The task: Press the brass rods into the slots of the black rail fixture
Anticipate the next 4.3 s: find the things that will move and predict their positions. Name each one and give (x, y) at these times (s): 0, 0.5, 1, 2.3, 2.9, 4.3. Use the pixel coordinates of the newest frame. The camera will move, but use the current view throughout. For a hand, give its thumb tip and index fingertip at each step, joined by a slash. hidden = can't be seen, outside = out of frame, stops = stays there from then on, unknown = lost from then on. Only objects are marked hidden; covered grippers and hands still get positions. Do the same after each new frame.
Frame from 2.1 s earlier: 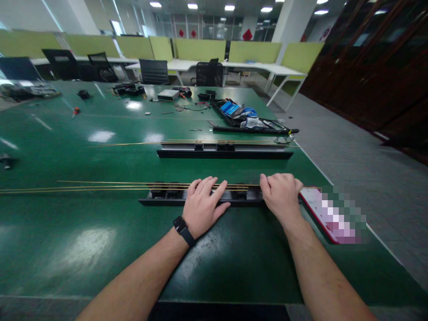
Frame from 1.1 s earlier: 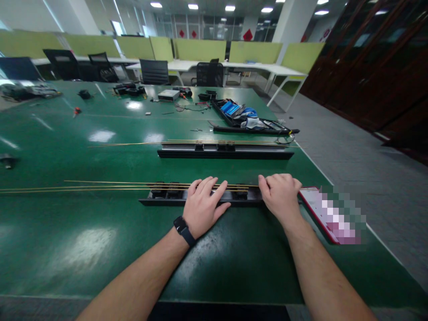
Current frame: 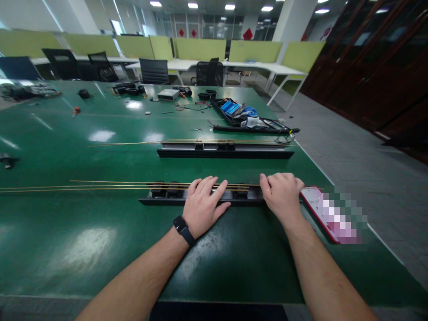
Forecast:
long thin brass rod: (219, 185) (222, 185) (222, 185) (224, 185) (230, 185) (241, 185)

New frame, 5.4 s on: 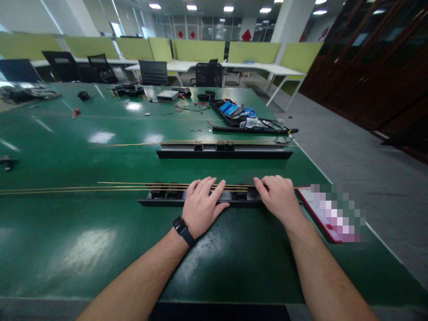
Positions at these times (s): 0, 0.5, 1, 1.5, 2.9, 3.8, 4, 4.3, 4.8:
long thin brass rod: (245, 185) (248, 186) (253, 186) (255, 186) (267, 187) (273, 187) (273, 187) (274, 187) (279, 186)

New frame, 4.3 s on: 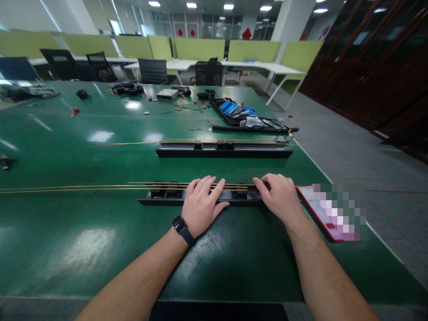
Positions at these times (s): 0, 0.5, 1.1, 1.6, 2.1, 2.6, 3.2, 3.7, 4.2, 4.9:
long thin brass rod: (275, 186) (280, 186) (282, 187) (286, 187) (290, 187) (291, 187) (294, 187) (296, 186) (298, 187) (301, 187)
right hand: (254, 180)/(262, 188) (255, 180)/(264, 188) (255, 179)/(263, 187) (254, 180)/(263, 188) (256, 178)/(264, 187) (256, 179)/(264, 188) (258, 177)/(268, 190) (259, 177)/(268, 190) (260, 177)/(269, 189) (267, 175)/(274, 190)

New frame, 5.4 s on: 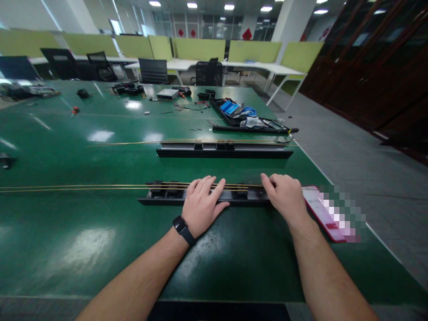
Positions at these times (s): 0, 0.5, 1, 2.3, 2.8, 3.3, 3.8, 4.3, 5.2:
long thin brass rod: (303, 186) (305, 187) (307, 187) (311, 188) (310, 187) (307, 186) (303, 185) (298, 185) (291, 185)
right hand: (262, 176)/(271, 189) (262, 175)/(270, 187) (268, 173)/(275, 189) (274, 173)/(280, 189) (271, 173)/(277, 189) (265, 173)/(272, 189) (258, 172)/(265, 187) (248, 176)/(254, 188) (249, 179)/(255, 190)

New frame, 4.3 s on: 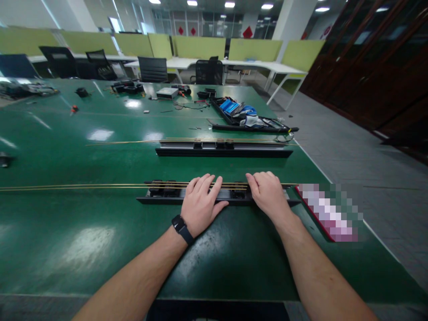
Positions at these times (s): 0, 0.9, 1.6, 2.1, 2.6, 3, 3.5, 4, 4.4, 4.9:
long thin brass rod: (296, 185) (290, 184) (282, 185) (275, 186) (262, 185) (251, 185) (237, 183) (218, 183) (208, 183) (190, 182)
right hand: (247, 175)/(253, 187) (247, 178)/(254, 189) (254, 177)/(260, 189) (257, 177)/(263, 189) (258, 176)/(263, 189) (260, 176)/(265, 188) (260, 175)/(263, 187) (255, 177)/(258, 188) (261, 176)/(264, 186) (257, 176)/(261, 188)

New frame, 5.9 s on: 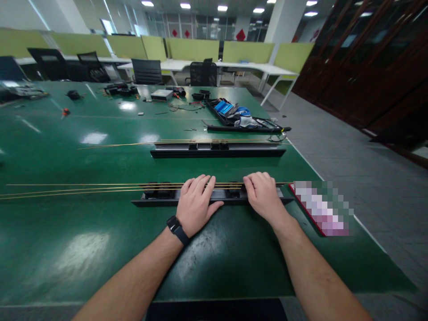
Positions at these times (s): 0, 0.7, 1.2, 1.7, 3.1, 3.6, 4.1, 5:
long thin brass rod: (165, 184) (161, 184) (154, 184) (147, 184) (141, 183) (137, 183) (135, 184) (133, 184)
right hand: (245, 178)/(246, 185) (249, 177)/(254, 187) (253, 175)/(257, 187) (251, 175)/(255, 187) (243, 176)/(249, 186) (245, 176)/(247, 185) (248, 176)/(249, 184) (252, 175)/(256, 191)

